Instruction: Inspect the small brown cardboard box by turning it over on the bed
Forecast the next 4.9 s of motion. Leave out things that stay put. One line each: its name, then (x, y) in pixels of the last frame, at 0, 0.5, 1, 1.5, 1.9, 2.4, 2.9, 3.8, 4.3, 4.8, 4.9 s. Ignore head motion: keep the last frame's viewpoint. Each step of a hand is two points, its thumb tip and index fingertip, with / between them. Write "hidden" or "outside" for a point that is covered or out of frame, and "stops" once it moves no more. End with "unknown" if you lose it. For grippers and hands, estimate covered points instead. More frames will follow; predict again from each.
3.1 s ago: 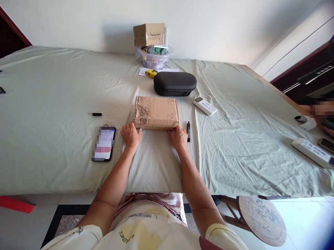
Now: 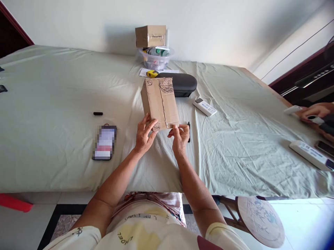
small brown cardboard box with scribbles: (160, 103) (159, 108) (156, 109) (157, 108) (158, 108) (159, 107) (159, 106) (159, 111) (159, 114) stops
left hand: (155, 130)/(156, 120) (150, 127)/(150, 118) (147, 125)/(144, 113) (144, 132)/(144, 131) (152, 130)/(146, 125) (149, 126)/(145, 126) (143, 125)/(146, 126) (144, 124)/(146, 125) (153, 127)/(149, 127) (147, 125)/(147, 126) (145, 124)/(145, 125)
right hand: (175, 124)/(178, 128) (175, 125)/(174, 131) (167, 128)/(166, 130) (164, 133)/(164, 133) (159, 130)/(166, 131) (166, 128)/(167, 130) (161, 131)/(165, 127) (177, 125)/(178, 124) (161, 129)/(174, 126) (169, 128)/(171, 127) (171, 128)/(171, 127)

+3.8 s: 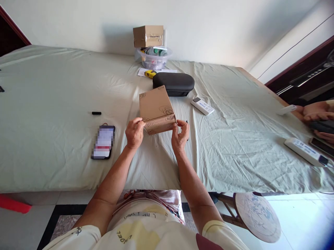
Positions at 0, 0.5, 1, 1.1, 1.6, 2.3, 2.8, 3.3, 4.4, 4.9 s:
small brown cardboard box with scribbles: (157, 110) (157, 113) (155, 114) (155, 114) (155, 113) (148, 108) (156, 109) (158, 108) (161, 110) (161, 112)
left hand: (142, 123)/(145, 124) (151, 126)/(148, 125) (145, 124)/(145, 125) (143, 123)/(144, 124) (141, 121)/(139, 119) (145, 122)/(140, 118) (150, 126)/(153, 119) (151, 128)/(157, 121) (150, 125)/(148, 122) (150, 126)/(151, 117)
right hand: (176, 124)/(176, 122) (159, 128)/(172, 124) (167, 127)/(170, 126) (170, 126)/(169, 126) (171, 125)/(169, 126) (170, 126)/(168, 128) (172, 125)/(176, 117) (160, 128)/(162, 118) (172, 126)/(171, 118) (174, 126)/(172, 124)

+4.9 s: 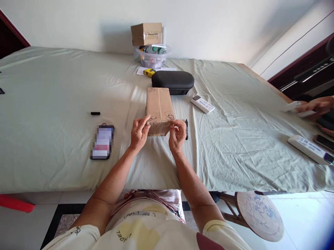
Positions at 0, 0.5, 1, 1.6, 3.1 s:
black marker pen: (186, 129) (186, 127) (183, 130) (178, 129) (184, 123)
left hand: (149, 125)/(149, 116) (148, 125)/(149, 116) (151, 126)/(149, 116) (151, 127)/(148, 115) (149, 126)/(141, 112)
right hand: (173, 125)/(171, 122) (182, 124)/(181, 119) (180, 130)/(177, 126) (172, 128)/(177, 120) (175, 123)/(183, 116)

